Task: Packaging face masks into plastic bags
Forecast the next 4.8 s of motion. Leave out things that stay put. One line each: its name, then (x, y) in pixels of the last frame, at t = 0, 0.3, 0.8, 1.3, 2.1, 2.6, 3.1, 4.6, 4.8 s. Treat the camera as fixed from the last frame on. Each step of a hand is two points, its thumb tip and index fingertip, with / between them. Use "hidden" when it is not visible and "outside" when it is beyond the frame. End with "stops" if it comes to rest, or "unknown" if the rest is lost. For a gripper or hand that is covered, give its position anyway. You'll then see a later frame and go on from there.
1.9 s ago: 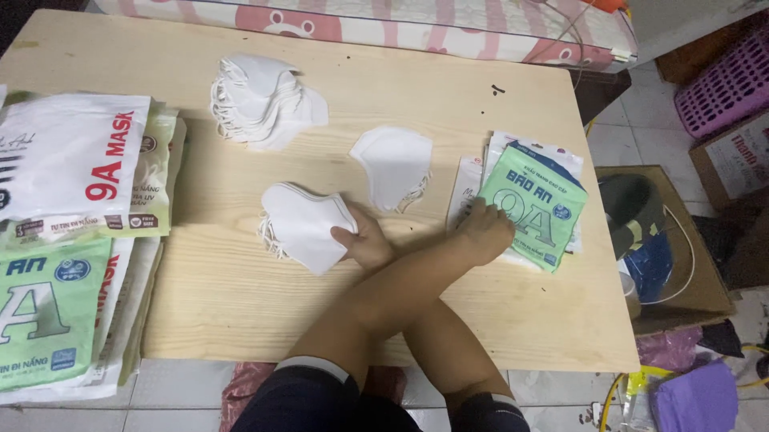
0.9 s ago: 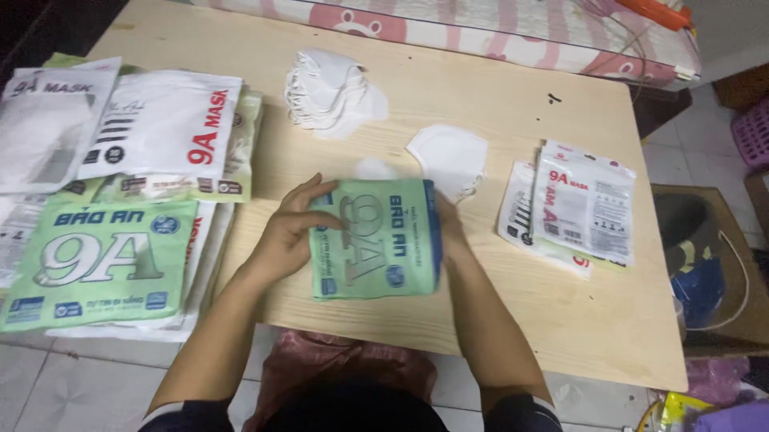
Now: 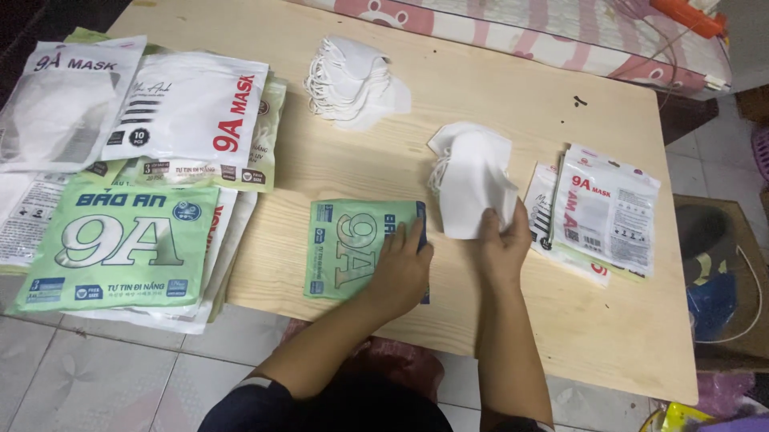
green Bao An 9A plastic bag: (364, 250) (363, 243) (360, 239) (357, 236) (369, 220) (393, 222) (394, 221) (396, 232) (402, 240)
stack of white face masks: (473, 186) (500, 177) (508, 179) (506, 180) (404, 328) (395, 338) (437, 306) hidden hidden
left hand: (426, 268)/(427, 251) (424, 271)/(415, 270) (395, 289)/(403, 240) (398, 288)/(407, 241) (389, 249)/(396, 241) (389, 230)/(392, 214) (402, 244)/(408, 227) (442, 276)/(443, 265) (418, 321)/(441, 260)
right hand: (488, 214)/(505, 189) (515, 210)/(541, 188) (522, 208)/(548, 191) (521, 210)/(544, 193) (436, 308)/(402, 301) (413, 305)/(384, 306) (466, 289)/(460, 267) (427, 260)/(421, 258) (435, 256)/(432, 256)

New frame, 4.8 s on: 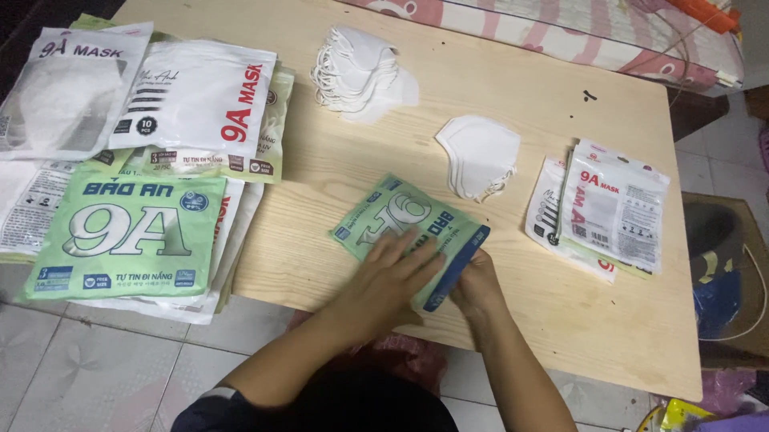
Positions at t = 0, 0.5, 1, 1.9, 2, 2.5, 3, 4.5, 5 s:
green Bao An 9A plastic bag: (408, 235) (428, 248) (422, 282) (457, 236) (449, 233) (408, 238) (135, 180) (51, 204) (43, 220)
left hand: (423, 316)/(448, 255) (389, 269)/(404, 245) (387, 250)/(396, 258) (405, 310)/(391, 254) (390, 300)/(407, 283) (341, 282)/(352, 269) outside outside (350, 279)/(356, 251)
right hand: (441, 252)/(438, 251) (466, 264)/(497, 215) (469, 263)/(467, 262) (505, 225)/(498, 220) (495, 227)/(491, 215) (432, 232)/(417, 218) (433, 241)/(407, 237) (389, 256)/(377, 252) (465, 189)/(470, 181)

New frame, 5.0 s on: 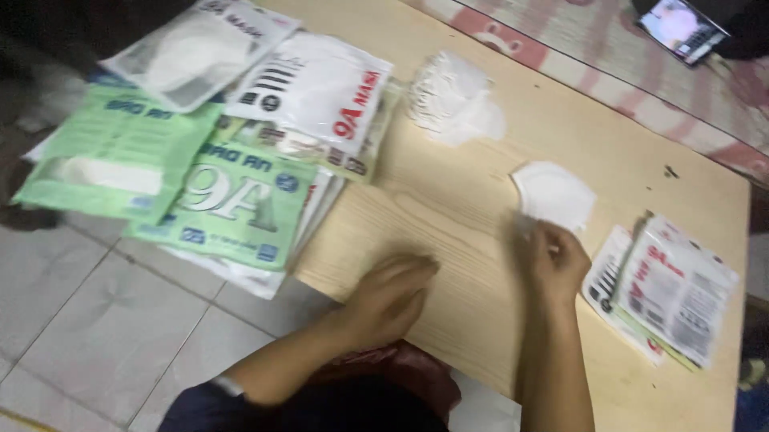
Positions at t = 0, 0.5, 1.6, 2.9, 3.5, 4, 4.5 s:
stack of white face masks: (555, 198) (555, 198) (514, 235) (485, 237) (474, 208) (472, 212) (488, 232)
left hand: (420, 290)/(437, 265) (471, 199)/(477, 186) (480, 182)/(495, 192) (492, 209)/(502, 211) (459, 176)/(470, 171) (459, 185)/(470, 181) (481, 200)/(491, 202)
right hand: (534, 231)/(541, 224) (551, 190)/(585, 163) (554, 229)/(559, 221) (521, 222)/(516, 219) (529, 224)/(569, 205) (620, 221)/(622, 227) (519, 224)/(525, 224)

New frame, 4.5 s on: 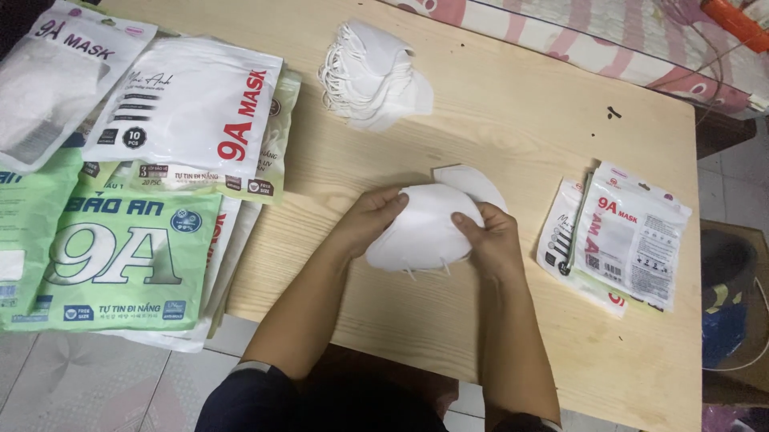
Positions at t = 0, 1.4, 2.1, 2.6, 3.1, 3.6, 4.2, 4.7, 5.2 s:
stack of white face masks: (423, 227) (409, 203) (407, 220) (417, 221) (402, 196) (407, 205) (419, 219) (409, 202) (404, 198)
left hand: (407, 195)/(420, 193) (380, 171)/(395, 166) (399, 190)/(410, 187) (399, 194)/(408, 193) (371, 171)/(379, 167) (384, 180)/(393, 174) (408, 195)/(416, 186) (376, 174)/(387, 165) (372, 171)/(382, 161)
right hand: (452, 212)/(458, 211) (493, 199)/(493, 191) (507, 205)/(511, 202) (473, 203)/(472, 203) (466, 207)/(503, 178) (550, 198)/(556, 200) (456, 203)/(461, 205) (463, 207)/(501, 179) (489, 201)/(505, 193)

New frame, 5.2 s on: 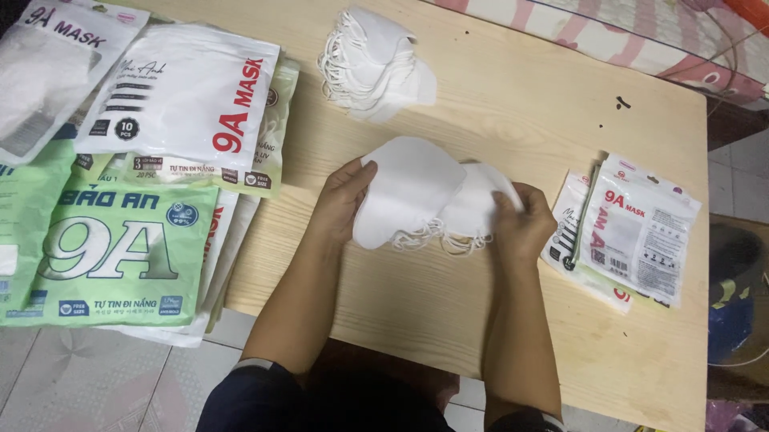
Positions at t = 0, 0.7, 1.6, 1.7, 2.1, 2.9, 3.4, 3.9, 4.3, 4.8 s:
stack of white face masks: (406, 191) (402, 193) (420, 217) (420, 217) (403, 212) (387, 176) (405, 193) (423, 213) (416, 216) (397, 183)
left hand: (373, 163)/(383, 153) (379, 167)/(387, 158) (407, 189)/(418, 187) (403, 186)/(417, 186) (398, 180)/(410, 179) (349, 155)/(360, 150) (378, 164)/(386, 157) (401, 183)/(409, 174) (407, 184)/(414, 177) (363, 158)/(370, 151)
right hand: (493, 195)/(510, 187) (571, 194)/(581, 192) (466, 201)/(473, 198) (460, 200)/(467, 196) (517, 198)/(520, 196) (478, 207)/(514, 180) (521, 191)/(528, 190) (474, 194)/(480, 191) (475, 192)/(475, 188) (480, 205)/(510, 182)

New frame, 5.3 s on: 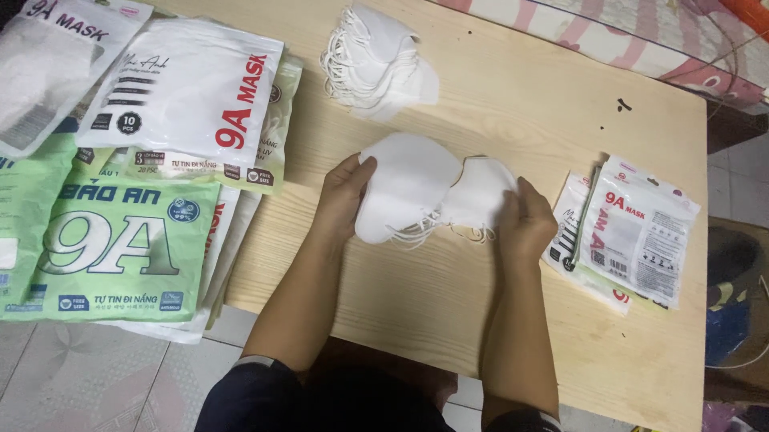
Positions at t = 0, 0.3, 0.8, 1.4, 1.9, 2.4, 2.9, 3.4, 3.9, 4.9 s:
stack of white face masks: (405, 186) (407, 190) (405, 191) (417, 218) (404, 189) (403, 186) (402, 187) (402, 203) (415, 220) (402, 188)
single white face mask: hidden hidden hidden hidden hidden hidden hidden (487, 178) (487, 178) (518, 180)
left hand: (372, 158)/(381, 151) (377, 162)/(385, 156) (378, 166)/(384, 157) (412, 188)/(418, 178) (375, 165)/(381, 156) (371, 158)/(377, 152) (375, 161)/(380, 155) (397, 175)/(401, 163) (414, 192)/(419, 181) (375, 162)/(379, 154)
right hand: (508, 194)/(521, 181) (512, 193)/(515, 188) (575, 198)/(582, 200) (471, 199)/(475, 197) (493, 197)/(515, 183) (502, 198)/(517, 189) (534, 191)/(535, 192) (489, 193)/(496, 195) (464, 199)/(469, 198) (561, 196)/(566, 197)

